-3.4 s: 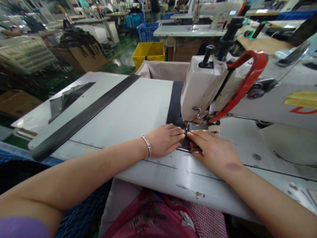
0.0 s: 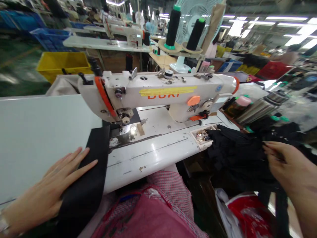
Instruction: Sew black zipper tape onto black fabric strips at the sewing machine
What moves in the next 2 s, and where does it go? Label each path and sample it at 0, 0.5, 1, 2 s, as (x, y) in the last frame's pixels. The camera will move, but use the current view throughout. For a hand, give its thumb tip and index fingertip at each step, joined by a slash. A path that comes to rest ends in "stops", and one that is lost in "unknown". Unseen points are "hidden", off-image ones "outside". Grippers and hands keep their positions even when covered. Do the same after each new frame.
black fabric strip: hidden (83, 184) (76, 175) (105, 161)
black zipper tape: hidden (155, 167) (149, 163) (137, 167)

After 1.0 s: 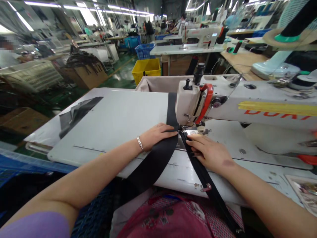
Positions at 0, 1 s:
black fabric strip: (155, 162) (171, 164)
black zipper tape: (206, 182) (191, 178)
left hand: (169, 140)/(178, 134) (174, 151)/(186, 143)
right hand: (197, 150)/(188, 143) (191, 150)/(186, 140)

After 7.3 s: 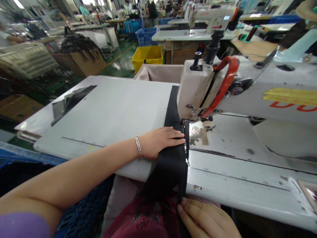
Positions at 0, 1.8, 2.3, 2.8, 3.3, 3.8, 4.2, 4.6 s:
black fabric strip: (169, 162) (170, 163) (169, 164) (170, 162) (171, 160) (172, 149) (173, 127) (173, 120)
black zipper tape: (185, 173) (185, 170) (186, 170) (185, 172) (187, 167) (186, 154) (186, 146) (186, 137)
metal thread snips: hidden (193, 135) (189, 213) (187, 210) (188, 210) (188, 208) (188, 195) (189, 176)
left hand: (166, 154)/(186, 142) (172, 193)/(170, 191) (167, 156)/(186, 146) (165, 156)/(185, 145) (163, 157)/(185, 145) (164, 159)/(185, 145) (161, 158)/(185, 145) (175, 162)/(185, 145)
right hand: (190, 222)/(178, 210) (193, 137)/(194, 133) (195, 200)/(181, 185) (192, 196)/(181, 184) (195, 198)/(182, 185) (194, 192)/(182, 182) (192, 183)/(182, 176) (195, 170)/(184, 163)

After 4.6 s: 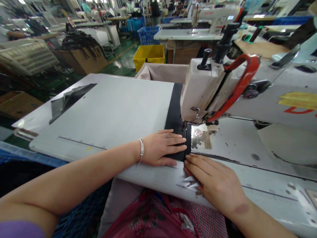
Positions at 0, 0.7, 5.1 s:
black fabric strip: (174, 122) (175, 107) hidden
metal thread snips: (191, 182) (190, 147) hidden
left hand: (176, 167)/(187, 149) (180, 150)/(186, 138) (64, 193)/(68, 194)
right hand: (198, 176)/(186, 167) (194, 144)/(188, 138) unknown

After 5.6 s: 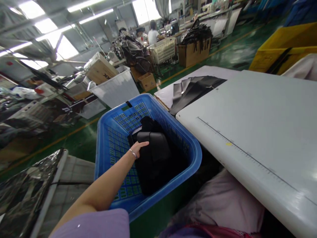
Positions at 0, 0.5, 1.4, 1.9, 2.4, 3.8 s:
stack of black fabric strips: (155, 151) (166, 158) (180, 177) (225, 202) (256, 124) (225, 104)
left hand: (148, 142)/(149, 140) (159, 152)/(159, 147) (164, 164)/(182, 159) (165, 142)/(199, 150) (160, 113)/(162, 109) (247, 116)/(252, 97)

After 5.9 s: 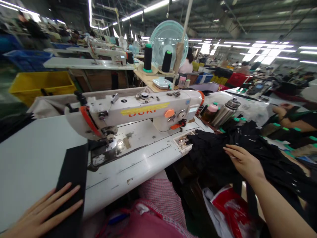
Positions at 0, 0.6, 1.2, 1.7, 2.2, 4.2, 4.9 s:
black fabric strip: (91, 132) (91, 132) (91, 132) (91, 132) (91, 132) (89, 125) (12, 176)
black fabric strip: hidden (83, 204) (106, 190) (111, 187) (112, 187) (107, 181) (111, 187)
black zipper tape: hidden (140, 172) (119, 178) (120, 177) (120, 176) (124, 171) (118, 172)
metal thread snips: (95, 170) (95, 170) (124, 160) (126, 159) (125, 159) (119, 140) (125, 187)
right hand: (232, 154)/(226, 150) (134, 161)/(137, 163) (121, 159)/(112, 155) (121, 159)/(113, 153) (121, 157)/(112, 152) (114, 140)/(117, 139) (127, 188)/(118, 184)

